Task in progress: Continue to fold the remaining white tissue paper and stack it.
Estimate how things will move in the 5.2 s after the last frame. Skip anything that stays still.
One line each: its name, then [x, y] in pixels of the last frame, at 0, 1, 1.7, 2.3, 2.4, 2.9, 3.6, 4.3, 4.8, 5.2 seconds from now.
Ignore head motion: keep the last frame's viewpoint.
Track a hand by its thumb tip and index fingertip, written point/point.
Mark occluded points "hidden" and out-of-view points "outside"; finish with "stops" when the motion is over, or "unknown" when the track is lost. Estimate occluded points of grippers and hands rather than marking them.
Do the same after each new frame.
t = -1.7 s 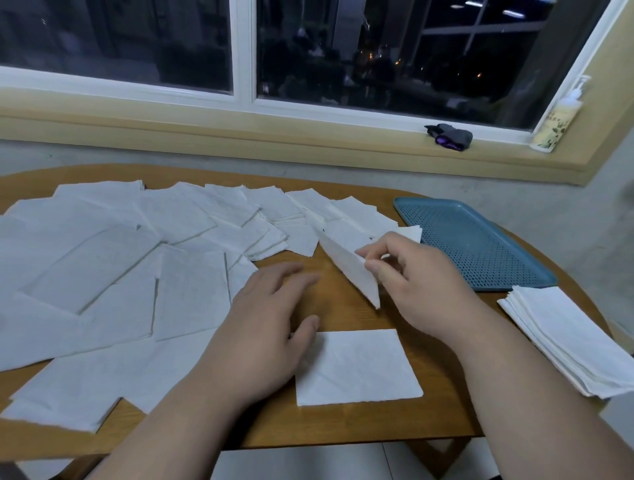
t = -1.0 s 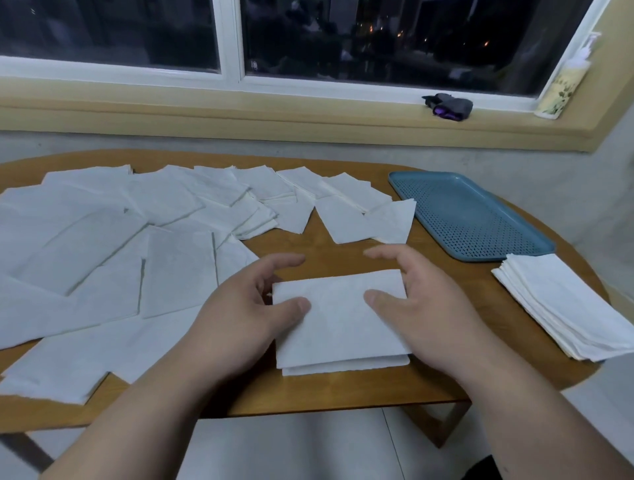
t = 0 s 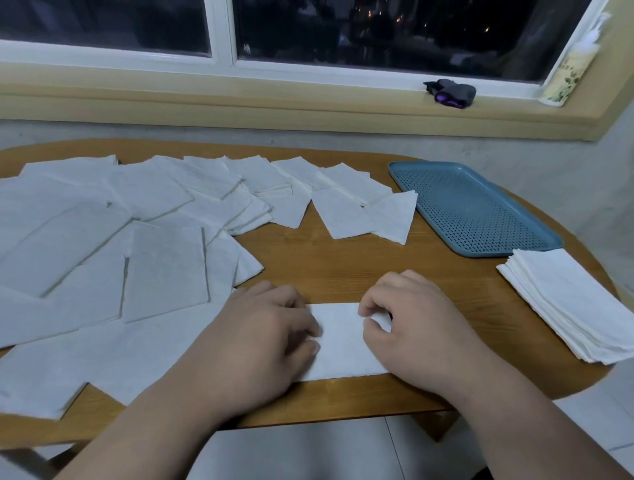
white tissue: [339, 216] [307, 254] [347, 316] [338, 337] [338, 338] [343, 338] [342, 308] [342, 308] [342, 308] hidden
white tissue: [393, 216] [393, 216] [393, 216] [393, 216] [393, 216] [393, 216] [377, 228] [380, 222] [351, 200] [341, 281]
left hand: [324, 342]/[327, 335] [307, 314]/[314, 294] [309, 306]/[306, 239] [296, 326]/[309, 327] [294, 333]/[306, 330] [322, 358]/[325, 343] [317, 319]/[325, 311] [318, 315]/[327, 306] [320, 319]/[331, 307] [309, 310]/[304, 248]
right hand: [366, 315]/[358, 320] [355, 258]/[353, 265] [397, 260]/[386, 269] [366, 300]/[364, 291] [366, 300]/[362, 286] [366, 299]/[364, 288] [363, 201]/[361, 197] [374, 197]/[384, 206] [365, 209]/[363, 217] [382, 273]/[384, 284]

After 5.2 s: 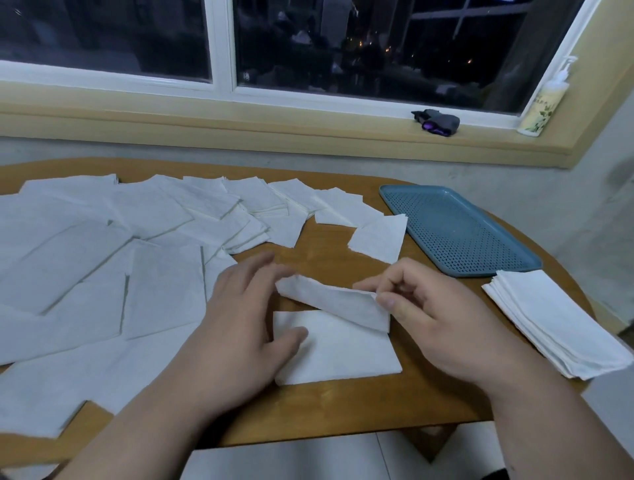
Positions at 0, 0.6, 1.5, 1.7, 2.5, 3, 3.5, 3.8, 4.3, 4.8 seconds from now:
white tissue: [337, 302] [341, 318] [345, 344] [345, 344] [345, 344] hidden hidden hidden hidden hidden
white tissue: [380, 238] [380, 238] [380, 238] [380, 238] [378, 237] [346, 310] [351, 342] [342, 341] [337, 350] [344, 355]
left hand: [306, 329]/[302, 270] [299, 302]/[302, 260] [318, 357]/[321, 352] [318, 355]/[320, 351] [316, 356]/[319, 352] [326, 314]/[295, 235] [303, 310]/[305, 271] [300, 307]/[300, 292] [291, 329]/[312, 311] [298, 348]/[302, 341]
right hand: [375, 294]/[377, 304] [376, 282]/[378, 260] [372, 284]/[370, 274] [379, 257]/[378, 247] [390, 242]/[384, 251] [391, 277]/[390, 283] [378, 310]/[369, 280] [372, 319]/[356, 312] [367, 326]/[354, 315] [355, 335]/[349, 316]

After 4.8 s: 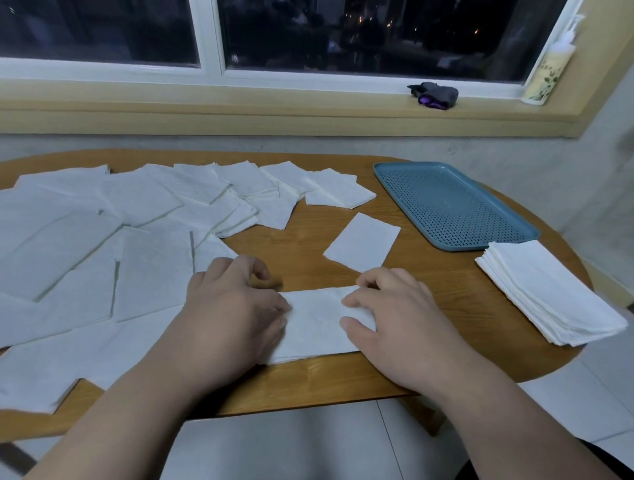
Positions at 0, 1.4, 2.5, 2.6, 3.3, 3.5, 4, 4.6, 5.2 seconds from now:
small stack of folded white tissues: hidden [586, 299] [469, 302] stops
white tissue: [363, 242] [396, 241] [302, 335] [302, 333] [294, 328] stops
white tissue: [341, 187] [341, 187] [341, 187] [341, 187] [338, 187] [338, 188] [329, 184] [349, 267] [322, 328]
left hand: [284, 323]/[289, 317] [389, 285]/[386, 268] [285, 357]/[288, 342] [283, 348]/[289, 331] [277, 289]/[284, 301] [276, 289]/[284, 301] [270, 281]/[279, 288] [277, 274]/[240, 197] [284, 299]/[285, 264]
right hand: [341, 309]/[337, 291] [472, 348]/[455, 328] [334, 318]/[327, 314] [338, 293]/[332, 296] [356, 202]/[350, 208] [357, 201]/[350, 208] [352, 173]/[349, 175] [396, 205]/[393, 205] [359, 266]/[367, 229]

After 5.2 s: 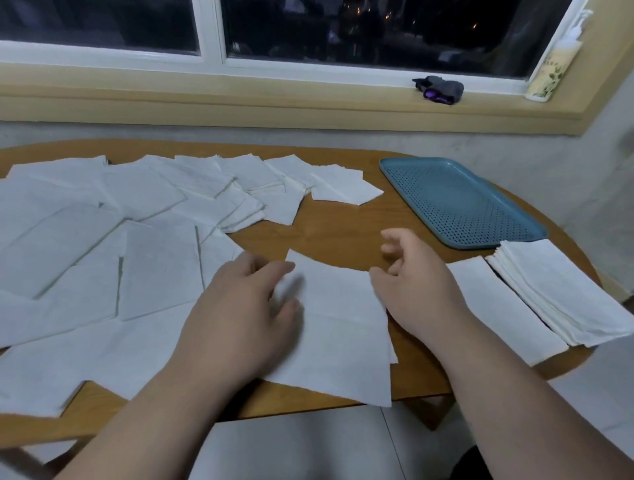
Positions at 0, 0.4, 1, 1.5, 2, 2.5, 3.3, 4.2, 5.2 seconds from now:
white tissue: [332, 327] [333, 330] [345, 319] [336, 321] [341, 303] [344, 273] [330, 330] [342, 339] [342, 339]
left hand: [297, 299]/[297, 262] [299, 340]/[310, 320] [306, 326]/[324, 303] [294, 304]/[296, 262] [321, 332]/[322, 311] [327, 279]/[322, 287] [304, 301]/[307, 278] [322, 324]/[317, 319] [296, 260]/[297, 268]
right hand: [372, 264]/[380, 227] [347, 415]/[343, 359] [409, 315]/[409, 323] [378, 317]/[373, 302] [385, 305]/[391, 321] [384, 299]/[382, 260] [372, 300]/[355, 285] [379, 273]/[378, 285] [355, 196]/[358, 203]

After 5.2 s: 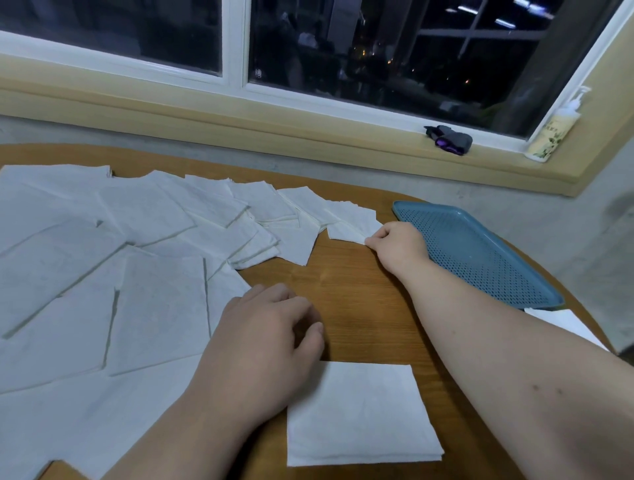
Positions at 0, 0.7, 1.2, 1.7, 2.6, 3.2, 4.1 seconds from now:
white tissue: [357, 221] [359, 294] [402, 424] [358, 409] stops
white tissue: hidden [359, 227] [359, 227] [359, 227] [359, 227] [353, 225] [386, 296]
left hand: [322, 317]/[321, 326] [364, 359]/[334, 243] [340, 401]/[343, 313] [316, 382]/[326, 339] [328, 353]/[328, 358] [313, 326]/[314, 340] [321, 332]/[325, 322]
right hand: [371, 239]/[373, 246] [418, 296]/[426, 303] [434, 358]/[427, 355] [397, 361]/[383, 345] [374, 250]/[371, 257] [372, 237]/[376, 241] [413, 283]/[428, 296]

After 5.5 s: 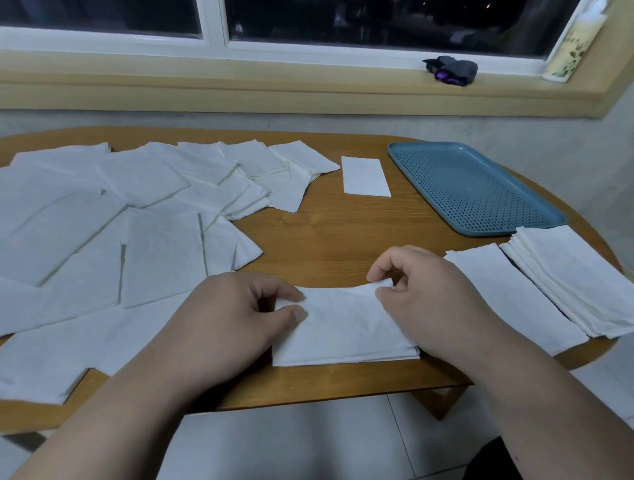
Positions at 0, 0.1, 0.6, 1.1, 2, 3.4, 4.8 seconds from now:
white tissue: [366, 176] [366, 176] [366, 176] [366, 176] [347, 256] [340, 325] [331, 315]
left hand: [304, 302]/[307, 297] [308, 309]/[307, 299] [316, 320]/[312, 310] [314, 276]/[317, 272] [320, 264]/[282, 176] [311, 327]/[313, 314] [272, 239]/[281, 250]
right hand: [380, 285]/[370, 284] [379, 286]/[369, 290] [369, 309]/[383, 317] [356, 196]/[356, 186] [381, 243]/[377, 246] [373, 302]/[382, 311] [311, 162]/[310, 169]

